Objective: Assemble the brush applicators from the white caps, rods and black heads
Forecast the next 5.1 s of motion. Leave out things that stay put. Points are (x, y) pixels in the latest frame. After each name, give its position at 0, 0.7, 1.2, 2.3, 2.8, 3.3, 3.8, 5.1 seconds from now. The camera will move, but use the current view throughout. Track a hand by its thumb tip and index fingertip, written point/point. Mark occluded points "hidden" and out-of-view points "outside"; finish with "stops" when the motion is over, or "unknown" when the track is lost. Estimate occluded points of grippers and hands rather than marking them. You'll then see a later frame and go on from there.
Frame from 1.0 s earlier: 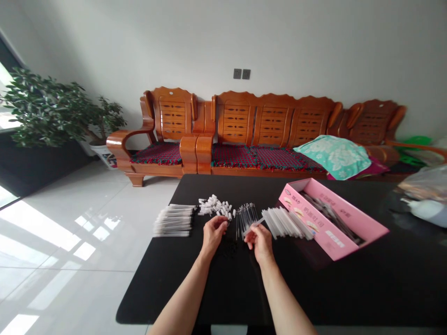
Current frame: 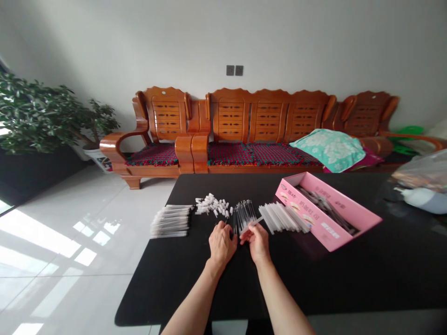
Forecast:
translucent plastic barrel: (252, 225) (252, 225) (250, 218) (260, 207) (258, 205) (256, 204) (257, 204) (243, 210)
thin dark rod: hidden (225, 220) (222, 222) (223, 216) (222, 212) (222, 210) (222, 209) hidden
left hand: (235, 235)/(232, 235) (227, 227)/(228, 230) (219, 223)/(221, 221) (217, 216)/(218, 216) (216, 213)/(218, 213) (215, 212)/(216, 212) (214, 213)/(216, 212) (216, 216)/(216, 216)
right hand: (249, 226)/(249, 226) (249, 226)/(249, 226) (247, 218)/(247, 221) (256, 205)/(257, 208) (254, 204)/(255, 207) (251, 204)/(252, 206) (252, 204)/(252, 206) (241, 211)/(241, 210)

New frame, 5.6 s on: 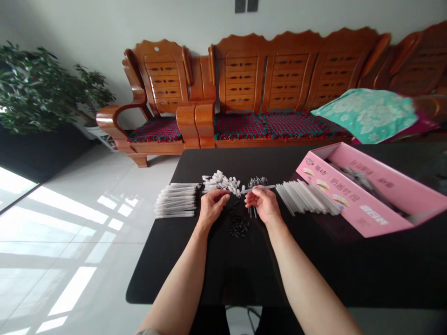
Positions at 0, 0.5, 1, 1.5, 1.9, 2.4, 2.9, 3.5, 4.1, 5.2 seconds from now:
right hand: (253, 190)/(253, 190) (248, 193)/(246, 193) (250, 191)/(249, 193) (247, 191)/(246, 194) stops

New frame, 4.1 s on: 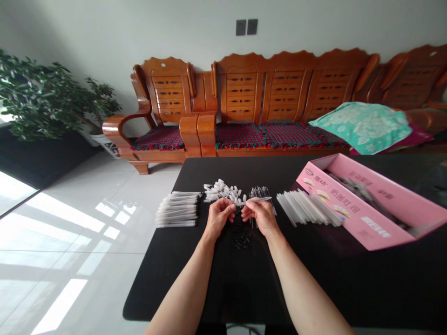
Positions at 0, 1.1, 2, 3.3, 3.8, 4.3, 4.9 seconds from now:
translucent plastic barrel: (254, 201) (254, 201) (254, 197) (249, 194) (234, 206) stops
left hand: (237, 204)/(235, 207) (232, 200)/(234, 205) (241, 208)/(238, 210) (229, 204)/(228, 198) (224, 198)/(221, 192) (222, 196)/(224, 193) (227, 197)/(227, 195)

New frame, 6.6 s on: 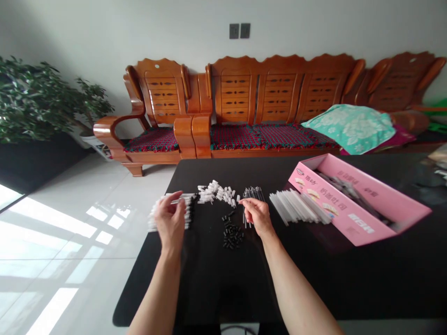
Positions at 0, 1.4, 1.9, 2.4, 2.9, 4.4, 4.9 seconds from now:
thin dark rod: hidden hidden hidden (240, 209) (231, 203) hidden hidden
right hand: (245, 200)/(240, 203) (262, 194)/(262, 198) (259, 195)/(259, 199) (257, 195)/(258, 198) (266, 195)/(268, 195) (264, 198)/(263, 196) (257, 200)/(255, 198)

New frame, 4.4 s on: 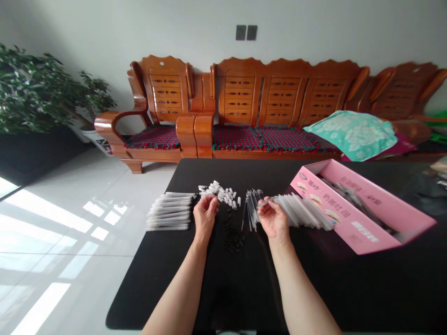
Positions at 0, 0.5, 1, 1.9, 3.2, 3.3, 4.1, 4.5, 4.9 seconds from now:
translucent plastic barrel: (268, 201) (257, 203) (255, 203) stops
left hand: (218, 199)/(219, 199) (230, 210)/(232, 209) (230, 205)/(231, 205) (236, 208)/(233, 208) (235, 206)/(233, 206) (232, 204)/(234, 210) (236, 207)/(234, 206) stops
right hand: (266, 201)/(265, 199) (259, 203)/(257, 201) (254, 204)/(254, 202) (251, 203)/(253, 202) stops

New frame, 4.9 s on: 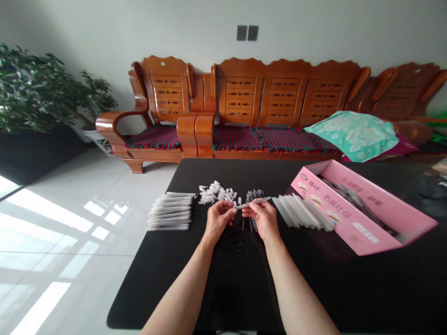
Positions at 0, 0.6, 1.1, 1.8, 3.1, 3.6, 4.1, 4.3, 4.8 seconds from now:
translucent plastic barrel: (254, 203) (254, 202) (256, 202) (256, 203) (235, 204) (231, 208) stops
left hand: (237, 207)/(234, 208) (239, 209)/(236, 212) (229, 205)/(228, 204) (214, 206)/(215, 195) (211, 197)/(214, 198) (218, 198)/(221, 200) (218, 198)/(222, 200) (219, 199)/(223, 201) (222, 199)/(226, 201)
right hand: (251, 203)/(253, 203) (251, 203)/(253, 203) (253, 203)/(255, 203) (253, 204)/(255, 204) (244, 211)/(238, 210) (240, 216)/(233, 214) stops

